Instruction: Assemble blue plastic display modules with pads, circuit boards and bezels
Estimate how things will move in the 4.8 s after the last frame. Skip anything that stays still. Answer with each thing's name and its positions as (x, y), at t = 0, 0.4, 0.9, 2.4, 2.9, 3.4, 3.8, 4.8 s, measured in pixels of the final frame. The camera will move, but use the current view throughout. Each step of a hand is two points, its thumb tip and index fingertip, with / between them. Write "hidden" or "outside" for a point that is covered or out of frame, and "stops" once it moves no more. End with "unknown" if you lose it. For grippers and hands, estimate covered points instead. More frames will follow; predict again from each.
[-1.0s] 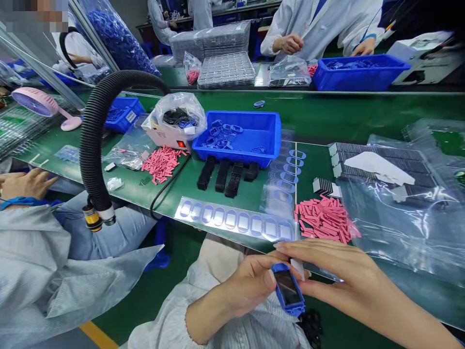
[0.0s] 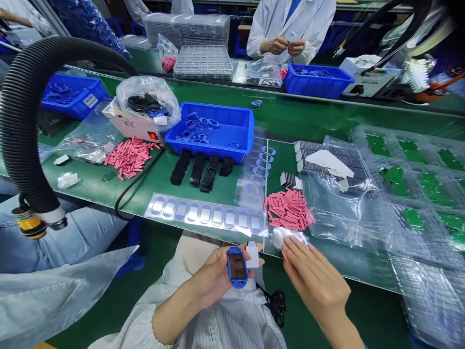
blue plastic display housing: (237, 267) (222, 290) (72, 309) hidden hidden hidden (212, 242) (237, 241)
white rectangular pad: (252, 255) (251, 269) (183, 240) (95, 237) (121, 242) (162, 250) (263, 235) (260, 253)
left hand: (227, 251)/(248, 260) (210, 270)/(237, 282) (50, 307)/(101, 289) unknown
right hand: (291, 254)/(288, 251) (259, 262)/(245, 270) (182, 241)/(174, 238) (92, 235)/(95, 239) unknown

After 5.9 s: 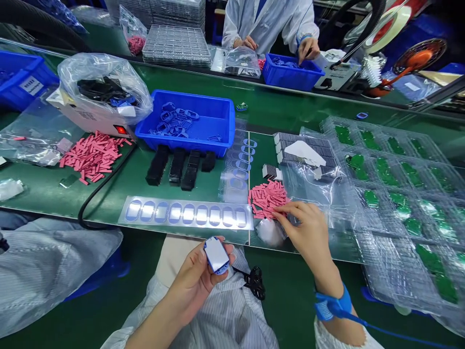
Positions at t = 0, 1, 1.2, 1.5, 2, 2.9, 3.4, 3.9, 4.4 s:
blue plastic display housing: (217, 256) (224, 252) (223, 252) (225, 252) (225, 249) (229, 254) (230, 258) (229, 257) (233, 252)
white rectangular pad: (217, 254) (223, 250) (223, 251) (225, 251) (225, 248) (229, 254) (230, 258) (228, 257) (232, 252)
pink connector strip: (275, 210) (250, 251) (239, 256) (234, 261) (233, 259) (243, 258) (243, 260) (242, 258) (245, 253)
left hand: (207, 246)/(219, 240) (213, 243)/(227, 235) (213, 244)/(226, 235) (216, 246)/(228, 236) (215, 245)/(227, 234) (219, 262)/(227, 236) (223, 267)/(223, 237) (225, 267)/(224, 243) (229, 262)/(225, 238)
right hand: (275, 210)/(275, 211) (266, 246)/(255, 250) (257, 257)/(241, 257) (257, 261)/(239, 260) (246, 278)/(234, 267) (238, 272)/(243, 244) (240, 271)/(241, 248) (239, 270)/(239, 246) (240, 263)/(240, 241)

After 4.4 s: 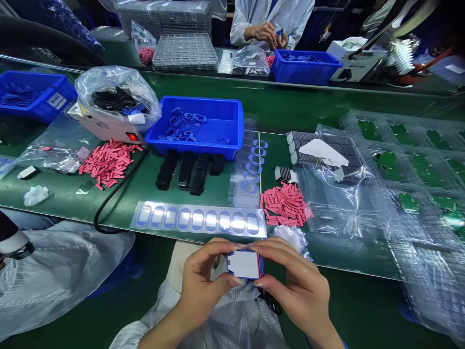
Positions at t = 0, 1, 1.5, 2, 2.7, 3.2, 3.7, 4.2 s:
blue plastic display housing: (245, 264) (242, 261) (227, 262) (193, 248) (215, 218) (227, 227) (236, 207) (237, 208)
blue oval bezel: hidden hidden hidden hidden (247, 199) (252, 213) (255, 213) (250, 211)
left hand: (240, 275)/(236, 248) (236, 254)/(251, 247) (218, 252)/(236, 253) (186, 242)/(195, 234) (208, 212)/(217, 209) (222, 218)/(233, 218) (232, 199)/(240, 197) (234, 201)/(242, 197)
right hand: (254, 277)/(252, 252) (244, 285)/(255, 240) (222, 283)/(225, 239) (231, 249)/(232, 224) (248, 251)/(241, 243) (260, 230)/(255, 211) (253, 222)/(252, 204) (248, 223)/(247, 204)

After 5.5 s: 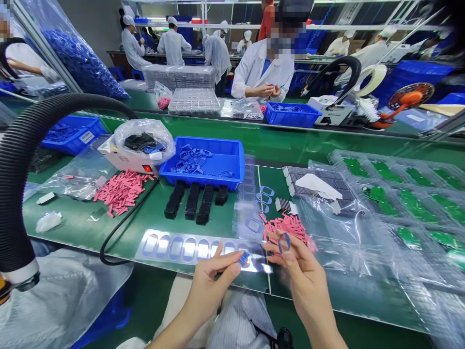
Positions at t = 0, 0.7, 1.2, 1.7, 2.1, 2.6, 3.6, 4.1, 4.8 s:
blue plastic display housing: (243, 259) (99, 336) outside (37, 335) (47, 321) (156, 306) (278, 295) (258, 280) (259, 278)
blue oval bezel: (284, 242) (127, 296) (44, 315) (75, 295) (68, 339) (210, 288) (330, 291) (269, 283) (263, 282)
left hand: (240, 262)/(243, 251) (98, 332)/(99, 322) outside (32, 337)/(46, 317) (42, 329)/(53, 306) (144, 297)/(163, 286) (260, 280)/(285, 277) (251, 276)/(259, 263) (252, 280)/(259, 264)
right hand: (283, 247)/(278, 232) (131, 296)/(122, 292) (45, 310)/(35, 316) (80, 288)/(74, 290) (75, 324)/(68, 333) (220, 287)/(196, 282) (345, 288)/(311, 279) (274, 304)/(281, 276) (265, 294)/(267, 265)

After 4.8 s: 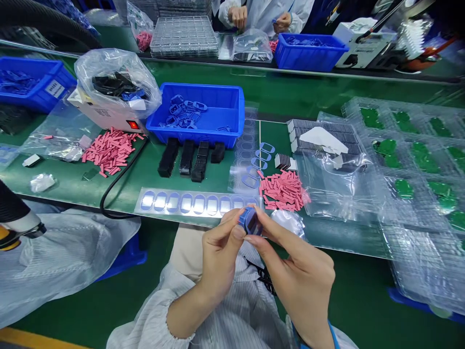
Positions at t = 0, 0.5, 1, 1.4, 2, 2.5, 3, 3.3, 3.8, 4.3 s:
blue plastic display housing: (248, 221) (252, 223) (253, 220) (253, 238) (252, 234) (258, 241) (263, 252) (256, 241) (249, 228) (254, 240)
blue oval bezel: (252, 223) (255, 225) (255, 223) (253, 241) (252, 236) (259, 246) (263, 254) (256, 245) (249, 231) (254, 243)
left hand: (242, 223)/(250, 210) (246, 229)/(252, 216) (249, 229)/(257, 213) (243, 244)/(263, 233) (252, 237)/(257, 236) (247, 239)/(258, 240) (263, 258)/(261, 251) (254, 241)/(254, 244) (246, 230)/(246, 233) (256, 245)/(253, 238)
right hand: (253, 234)/(258, 208) (255, 240)/(266, 212) (255, 234)/(265, 214) (258, 238)/(253, 237) (261, 238)/(254, 235) (242, 246)/(259, 222) (272, 251)/(271, 246) (264, 249)/(265, 240) (250, 235)/(253, 223) (259, 242)/(258, 238)

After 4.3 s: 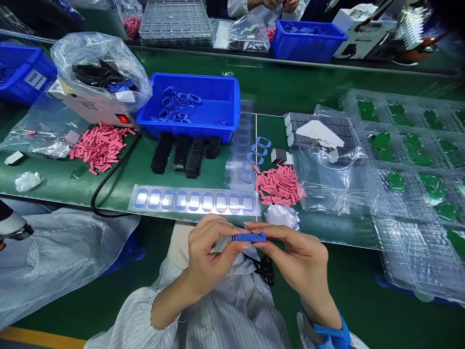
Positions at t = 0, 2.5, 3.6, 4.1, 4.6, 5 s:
blue plastic display housing: (249, 238) (233, 241) (280, 228) (269, 230) (256, 232) (244, 234)
white rectangular pad: hidden (233, 242) (281, 230) (269, 231) (256, 232) (244, 233)
pink connector strip: hidden (227, 250) hidden hidden hidden (250, 247)
green circuit board: hidden (392, 178) (392, 178) (393, 172) (385, 167) (260, 217)
right hand: (254, 239)/(253, 235) (239, 230)/(232, 225) (279, 225)/(268, 216) (397, 174)/(402, 169) (402, 174)/(392, 166) (272, 220)/(261, 209)

